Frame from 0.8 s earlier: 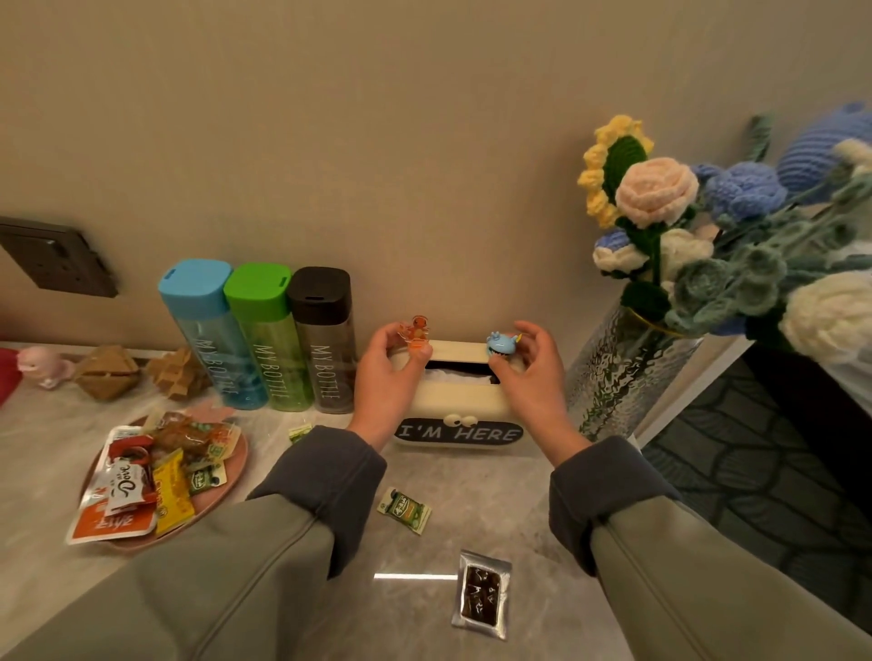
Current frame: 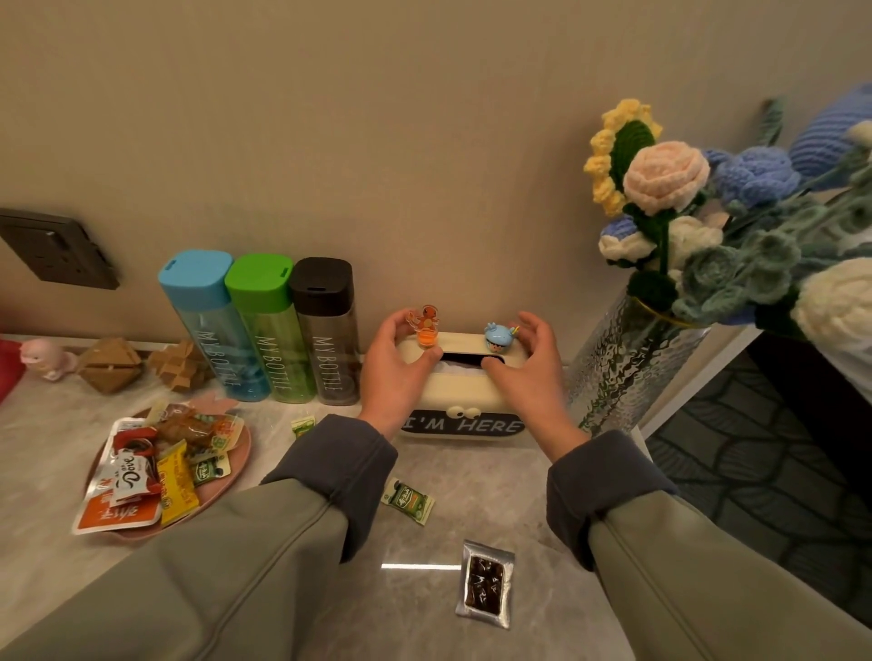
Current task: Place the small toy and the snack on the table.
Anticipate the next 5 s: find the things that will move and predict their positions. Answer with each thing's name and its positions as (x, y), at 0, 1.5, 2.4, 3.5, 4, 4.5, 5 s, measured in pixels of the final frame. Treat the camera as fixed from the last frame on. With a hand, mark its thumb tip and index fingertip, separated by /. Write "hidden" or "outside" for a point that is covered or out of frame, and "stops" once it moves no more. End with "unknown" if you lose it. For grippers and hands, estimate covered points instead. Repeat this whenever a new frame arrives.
green candy packet: (409, 502) (390, 545) (193, 439) hidden hidden hidden hidden
green candy packet: (304, 427) (304, 427) hidden (305, 438) (183, 450) stops
silver packet with dark snack: (485, 583) (438, 606) (212, 441) (137, 466) stops
pink plate of snacks: (163, 466) (163, 466) (163, 466) (163, 466) (163, 466) (174, 480) (321, 541)
left hand: (440, 347)/(415, 312) (396, 554)/(403, 526) (187, 439)/(196, 408) (181, 441)/(182, 398) (111, 429)/(115, 390) (139, 455)/(119, 413) (283, 496)/(268, 450)
right hand: (484, 358)/(517, 315) (426, 593)/(428, 561) (244, 432)/(243, 411) (283, 444)/(268, 433) (164, 434)/(150, 422) (213, 461)/(265, 421) (367, 497)/(415, 466)

